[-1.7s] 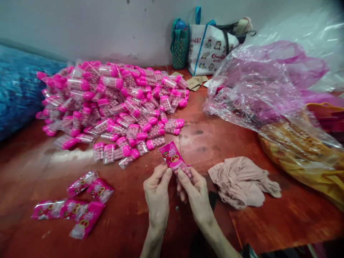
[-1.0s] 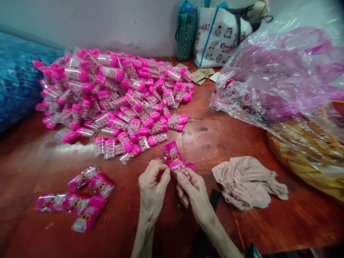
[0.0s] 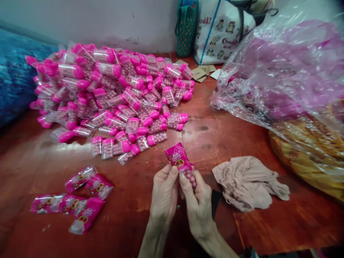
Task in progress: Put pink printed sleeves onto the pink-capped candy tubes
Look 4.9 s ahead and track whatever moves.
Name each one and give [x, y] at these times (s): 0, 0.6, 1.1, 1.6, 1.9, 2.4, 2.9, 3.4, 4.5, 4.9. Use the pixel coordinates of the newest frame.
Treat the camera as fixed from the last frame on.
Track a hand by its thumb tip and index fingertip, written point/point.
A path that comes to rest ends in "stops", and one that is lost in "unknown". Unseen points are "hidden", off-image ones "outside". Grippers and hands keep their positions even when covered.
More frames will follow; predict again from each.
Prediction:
pink printed sleeve: [178, 158] [176, 158] [180, 159] [187, 158] [203, 159] [200, 165] [208, 164] [205, 157] [189, 157] [188, 159]
pink-capped candy tube: [188, 176] [187, 177] [184, 183] [182, 177] [190, 174] [187, 180] [194, 180] [190, 174] [192, 182] [192, 184]
left hand: [179, 166]/[184, 164] [179, 168]/[186, 163] [179, 171]/[183, 165] [185, 174]/[187, 177] [193, 177]/[197, 175] [193, 180]/[195, 171] [199, 184]/[201, 173] [195, 178]/[197, 174] [183, 177]/[188, 171] [183, 179]/[188, 177]
right hand: [183, 177]/[182, 185] [180, 178]/[178, 183] [188, 168]/[184, 166] unknown

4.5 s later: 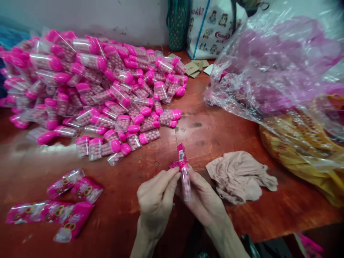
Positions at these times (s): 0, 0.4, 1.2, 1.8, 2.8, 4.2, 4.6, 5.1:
pink printed sleeve: [182, 156] [181, 157] [179, 157] [178, 158] [182, 155] [189, 156] stops
pink-capped candy tube: [185, 181] [185, 183] [183, 182] [181, 181] [186, 176] [191, 178] stops
left hand: [176, 176]/[181, 169] [176, 178]/[181, 176] [173, 175]/[176, 173] [170, 175]/[174, 180] [176, 178]/[181, 171] [186, 180]/[192, 170] [187, 178]/[188, 175] [180, 169]/[184, 163]
right hand: [188, 168]/[185, 170] [187, 171]/[185, 176] [183, 167]/[178, 172] [180, 168]/[177, 176] [190, 162]/[184, 175] [194, 163]/[190, 176] [192, 165]/[189, 177] [197, 161]/[190, 180]

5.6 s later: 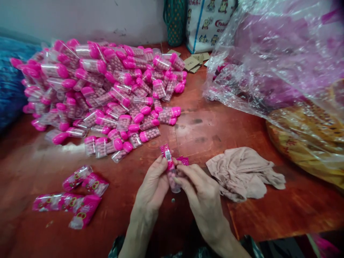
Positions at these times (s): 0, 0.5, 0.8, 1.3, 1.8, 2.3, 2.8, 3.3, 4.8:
pink printed sleeve: [168, 156] [168, 155] [171, 155] [171, 157] [168, 156] [169, 155] [173, 149] [172, 150] [176, 150]
pink-capped candy tube: [173, 177] [172, 179] [175, 177] [173, 177] [173, 173] [176, 174] [179, 168] [169, 172] [171, 170]
left hand: [169, 158]/[172, 156] [174, 159]/[174, 158] [174, 159]/[177, 158] [172, 159]/[177, 158] [168, 157]/[172, 157] [178, 163]/[184, 164] [179, 167]/[186, 162] [166, 159]/[174, 174] [175, 166]/[176, 162]
right hand: [180, 175]/[173, 171] [182, 176]/[171, 168] [183, 173]/[174, 167] [182, 172]/[174, 177] [172, 180]/[171, 175] [180, 193]/[173, 178] [178, 176]/[174, 166] [181, 169]/[175, 166] [186, 170]/[181, 158]

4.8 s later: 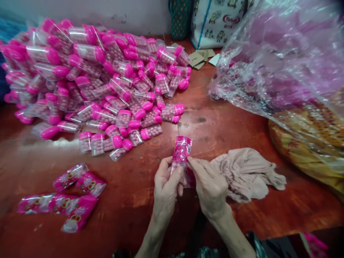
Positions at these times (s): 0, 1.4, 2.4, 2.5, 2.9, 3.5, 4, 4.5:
pink printed sleeve: [182, 149] [174, 150] [181, 151] [181, 149] [180, 148] [178, 148] [182, 151] [186, 157]
pink-capped candy tube: [177, 171] [172, 174] [176, 173] [176, 172] [176, 169] [178, 167] [187, 172] [193, 182]
left hand: [181, 166]/[181, 162] [172, 162]/[170, 166] [176, 163]/[175, 169] [175, 161]/[176, 171] [172, 160]/[177, 173] [175, 162]/[182, 172] [181, 164]/[187, 164] [185, 183]/[192, 177]
right hand: [193, 170]/[189, 158] [182, 176]/[175, 178] [179, 162]/[177, 158] [180, 163]/[182, 152] [188, 165]/[180, 160] [186, 164]/[183, 171] [182, 172]/[179, 168] [193, 187]/[188, 165]

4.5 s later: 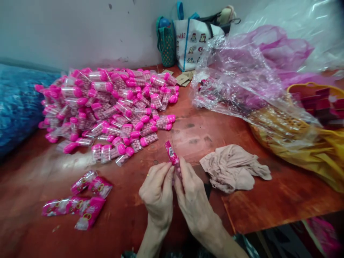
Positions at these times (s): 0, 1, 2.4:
pink printed sleeve: [171, 152] [164, 158] [155, 161]
pink-capped candy tube: [177, 171] [172, 174] [163, 176]
left hand: [171, 171]/[174, 164] [167, 178]/[171, 179] [157, 180]/[160, 177]
right hand: [178, 175]/[174, 158] [174, 186]/[177, 165] [166, 180]/[161, 181]

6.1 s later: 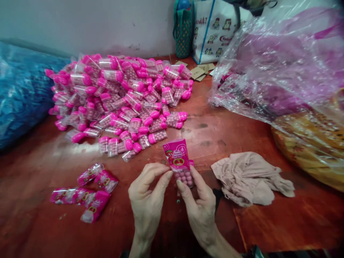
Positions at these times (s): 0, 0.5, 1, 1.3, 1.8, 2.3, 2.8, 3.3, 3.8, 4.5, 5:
pink printed sleeve: [177, 156] [173, 164] [168, 157] [172, 161] [160, 165] [167, 166] [164, 164] [160, 162] [175, 166] [188, 169] [198, 165]
pink-capped candy tube: [183, 174] [182, 178] [175, 177] [181, 178] [173, 182] [179, 183] [175, 183] [168, 184] [174, 187] [177, 186] [183, 182]
left hand: [170, 174]/[171, 172] [171, 174]/[169, 172] [171, 162]/[176, 159] [177, 171]/[182, 163] [161, 165]/[169, 160] [175, 175]/[177, 162] [168, 172]/[177, 164] [166, 176]/[174, 178] [168, 173]/[172, 170] [184, 185]/[185, 193] [189, 189]/[192, 190]
right hand: [180, 185]/[186, 164] [183, 184]/[185, 167] [175, 183]/[174, 169] [176, 182]/[173, 173] [172, 190]/[172, 174] [176, 188]/[175, 177] [174, 193]/[173, 182] [183, 181]/[177, 172] [175, 181]/[171, 171] [177, 176]/[176, 176] [183, 170]/[180, 172]

